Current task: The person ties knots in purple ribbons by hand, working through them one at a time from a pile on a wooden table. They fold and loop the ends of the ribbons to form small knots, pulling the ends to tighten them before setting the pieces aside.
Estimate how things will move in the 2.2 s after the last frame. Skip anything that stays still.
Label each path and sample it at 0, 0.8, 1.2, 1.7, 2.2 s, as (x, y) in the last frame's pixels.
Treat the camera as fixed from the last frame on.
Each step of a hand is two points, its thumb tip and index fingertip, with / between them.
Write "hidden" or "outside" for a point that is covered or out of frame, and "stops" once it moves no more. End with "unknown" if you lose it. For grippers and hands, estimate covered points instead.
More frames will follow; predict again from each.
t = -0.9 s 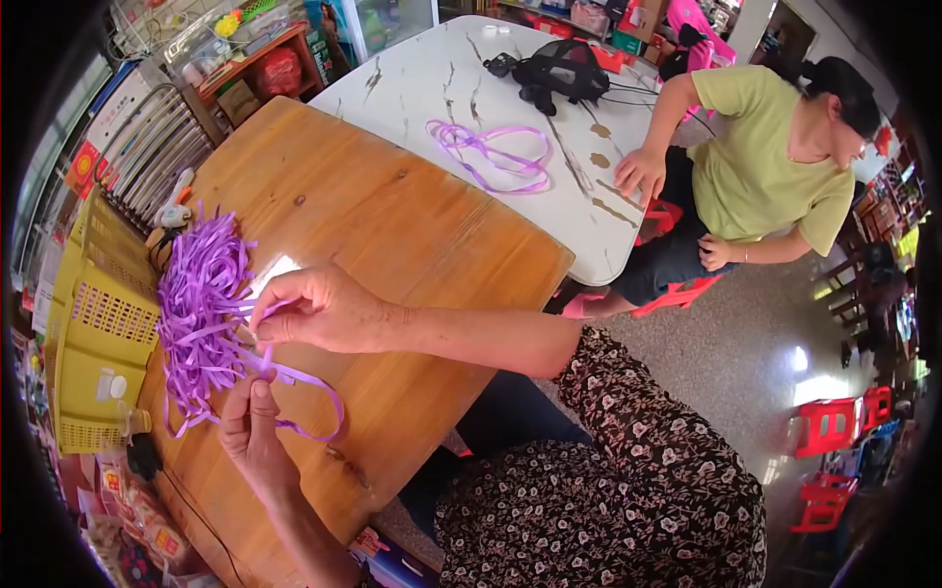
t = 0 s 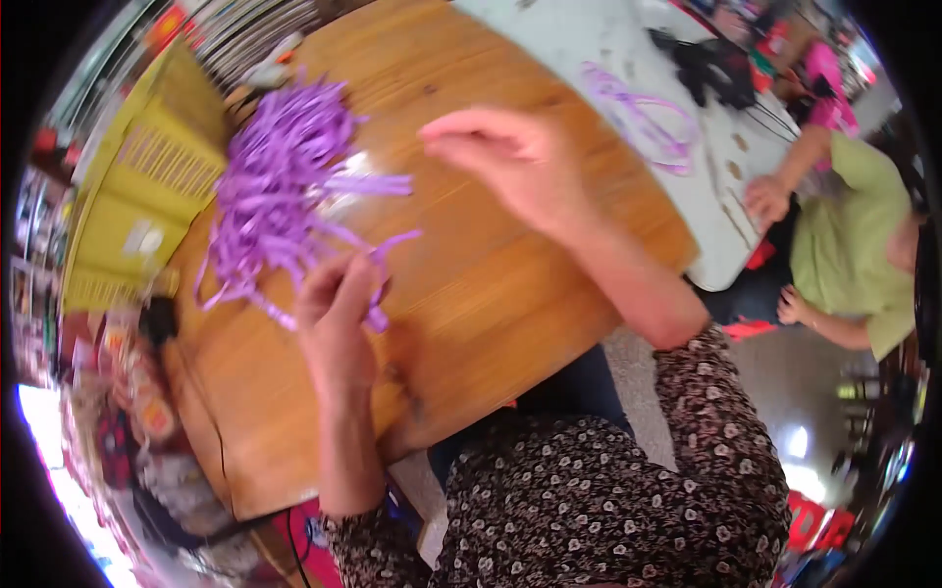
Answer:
purple ribbon strip: (377, 279) (380, 279) (404, 278) (398, 257) (374, 292)
left hand: (362, 263)/(367, 261) (376, 272)/(373, 269) (385, 276)/(380, 272) (392, 278)/(387, 264) (408, 273)/(401, 265)
right hand: (443, 149)/(427, 141) (424, 261)/(403, 249) (427, 280)/(417, 277) (431, 269)/(398, 261) (420, 270)/(393, 258)

